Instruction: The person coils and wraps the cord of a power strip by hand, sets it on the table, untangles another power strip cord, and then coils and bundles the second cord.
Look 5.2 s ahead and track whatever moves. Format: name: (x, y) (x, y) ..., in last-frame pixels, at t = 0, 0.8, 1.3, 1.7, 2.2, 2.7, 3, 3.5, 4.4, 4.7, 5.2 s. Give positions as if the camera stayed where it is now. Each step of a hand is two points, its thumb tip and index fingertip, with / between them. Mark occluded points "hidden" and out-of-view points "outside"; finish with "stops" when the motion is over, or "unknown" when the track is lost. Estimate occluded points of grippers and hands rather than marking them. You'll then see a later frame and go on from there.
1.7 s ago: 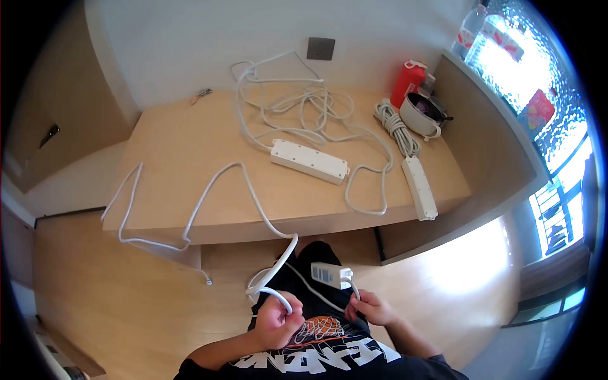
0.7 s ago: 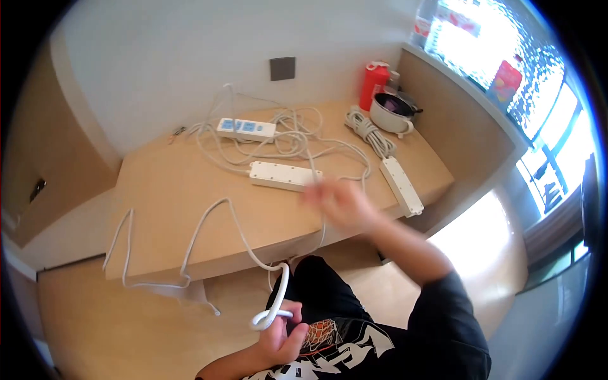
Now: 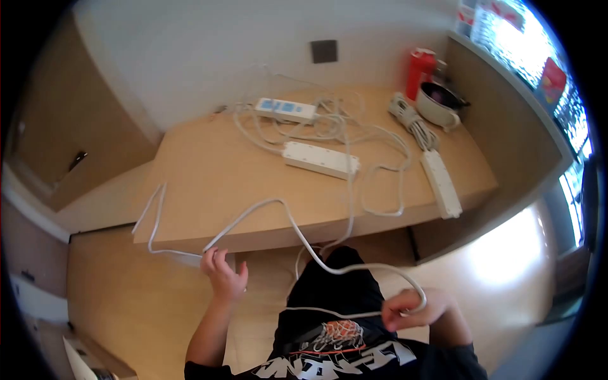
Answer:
long white power strip cord: (366, 267) (303, 307) (269, 320) (337, 303) (371, 283) (333, 318) (321, 315) (314, 307) (301, 224) (301, 226) (295, 222)
left hand: (242, 264)/(226, 253) (364, 355)/(358, 351) (321, 357)/(326, 345) (266, 304)/(261, 279) (296, 286)/(295, 288) (313, 336)/(324, 325) (317, 319)/(319, 307) (280, 273)/(276, 276) (271, 237)/(285, 247) (276, 227)/(289, 243) (255, 230)/(271, 245)
right hand: (391, 331)/(390, 327) (389, 257)/(394, 227) (269, 316)/(274, 320) (450, 260)/(443, 278) (542, 231)/(536, 247) (359, 314)/(348, 293) (354, 336)/(356, 336) (408, 320)/(409, 307) (333, 237)/(329, 251) (309, 273)/(312, 266) (327, 252)/(327, 251)

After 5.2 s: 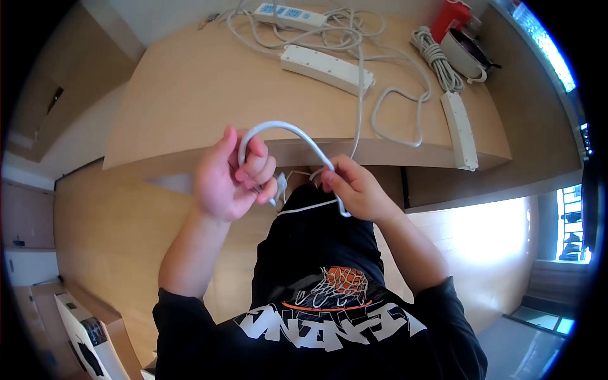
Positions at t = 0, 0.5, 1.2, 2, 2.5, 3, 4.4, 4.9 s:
long white power strip cord: (290, 129) (310, 159) (298, 160) (280, 177) (268, 190) (289, 194) (322, 168) (326, 187)
left hand: (233, 133)/(253, 154) (293, 208)/(300, 204) (284, 125)/(306, 128) (215, 89)/(258, 135) (198, 140)/(245, 153) (247, 116)/(255, 154) (322, 179)/(322, 206) (325, 196)/(332, 226)
right hand: (326, 176)/(324, 175) (337, 157)/(329, 164) (301, 170)/(292, 135) (302, 215)/(310, 233) (295, 224)/(310, 246) (298, 228)/(315, 223) (315, 91)/(328, 117) (353, 200)/(340, 212)

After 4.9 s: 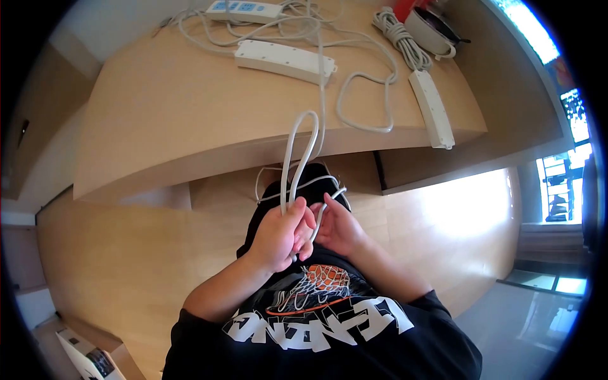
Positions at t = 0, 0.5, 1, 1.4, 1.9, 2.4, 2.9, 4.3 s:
long white power strip cord: (296, 185) (318, 213) (325, 216) (329, 213) (347, 229) (336, 265) (303, 235) (340, 220)
left hand: (295, 196)/(307, 227) (305, 232)/(317, 244) (317, 240)/(306, 255) (311, 244)/(296, 243) (303, 260)/(304, 251) (298, 291)/(308, 289) (273, 262)/(262, 258) (304, 265)/(296, 269)
right hand: (326, 194)/(315, 208) (351, 188)/(336, 162) (375, 147)/(363, 176) (371, 152)/(362, 184) (401, 166)/(394, 202) (403, 192)/(396, 234) (372, 165)/(350, 205) (412, 144)/(395, 181)

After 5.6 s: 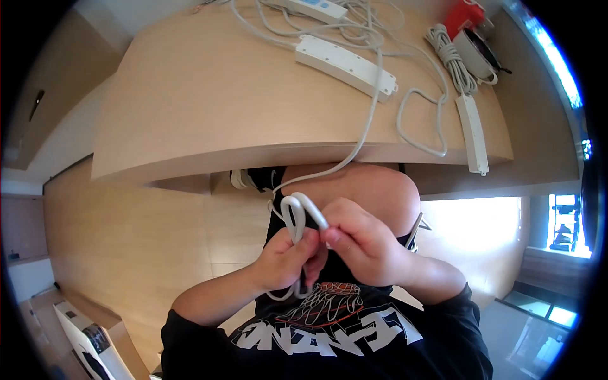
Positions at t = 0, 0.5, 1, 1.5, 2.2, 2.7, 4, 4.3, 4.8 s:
long white power strip cord: (298, 233) (286, 244) (321, 334) (362, 347) (345, 197) (264, 185) (250, 195) (248, 176) (277, 166)
left hand: (313, 230)/(323, 255) (329, 285)/(334, 246) (382, 347)/(383, 320) (398, 335)/(383, 335) (377, 183)/(373, 174) (300, 179)/(302, 199) (207, 180)/(295, 197) (272, 167)/(305, 121) (279, 147)/(284, 71)
right hand: (325, 237)/(320, 234) (306, 263)/(295, 232) outside outside/(387, 378) (294, 28)/(315, 127) (284, 259)/(321, 99) (306, 224)/(290, 202) (284, 210)/(273, 193) (298, 206)/(279, 205)

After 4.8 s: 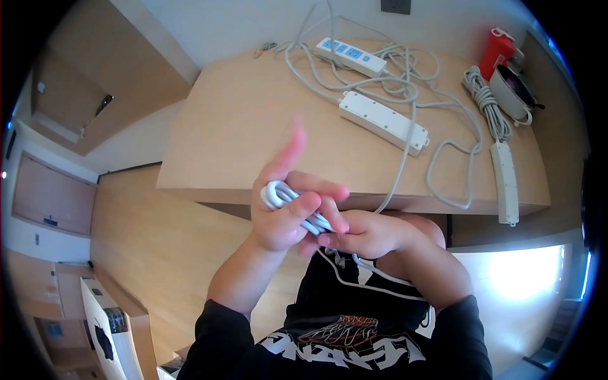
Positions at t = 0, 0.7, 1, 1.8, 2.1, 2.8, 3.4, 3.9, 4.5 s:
long white power strip cord: (302, 211) (288, 228) (279, 265) (234, 231) (244, 242) (253, 275) (274, 244) (258, 213) (333, 260)
left hand: (298, 199)/(302, 147) (264, 205)/(291, 213) (229, 247)/(251, 264) (165, 182)/(183, 189) (161, 190)/(191, 210) (191, 260)/(253, 251) (317, 268)/(324, 241) (255, 176)/(245, 216) (357, 216)/(357, 247)
right hand: (321, 244)/(307, 240) (304, 256)/(320, 238) (287, 280)/(301, 264) (295, 242)/(278, 213) (280, 273)/(280, 224) (306, 288)/(282, 272) (275, 266)/(266, 257) (368, 306)/(370, 308) (357, 239)/(377, 212)

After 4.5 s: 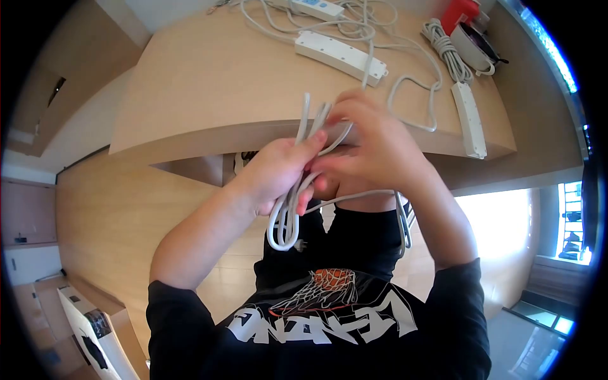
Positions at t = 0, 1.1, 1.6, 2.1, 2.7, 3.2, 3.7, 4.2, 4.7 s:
long white power strip cord: (298, 180) (328, 191) (339, 194) (352, 192) (355, 188) (349, 179) (350, 181) (331, 193) (337, 187)
left hand: (320, 129)/(323, 166) (335, 142)/(345, 163) (344, 140)/(360, 166) (374, 157)/(373, 175) (372, 146)/(369, 172) (359, 140)/(356, 160) (370, 151)/(359, 170) (359, 182)/(340, 195) (349, 170)/(353, 189)
right hand: (322, 153)/(342, 122) (330, 254)/(340, 252) (337, 251)/(352, 247) (342, 250)/(365, 255) (341, 246)/(356, 238) (335, 235)/(349, 226) (338, 235)/(351, 243) (393, 184)/(404, 175) (359, 172)/(354, 155)

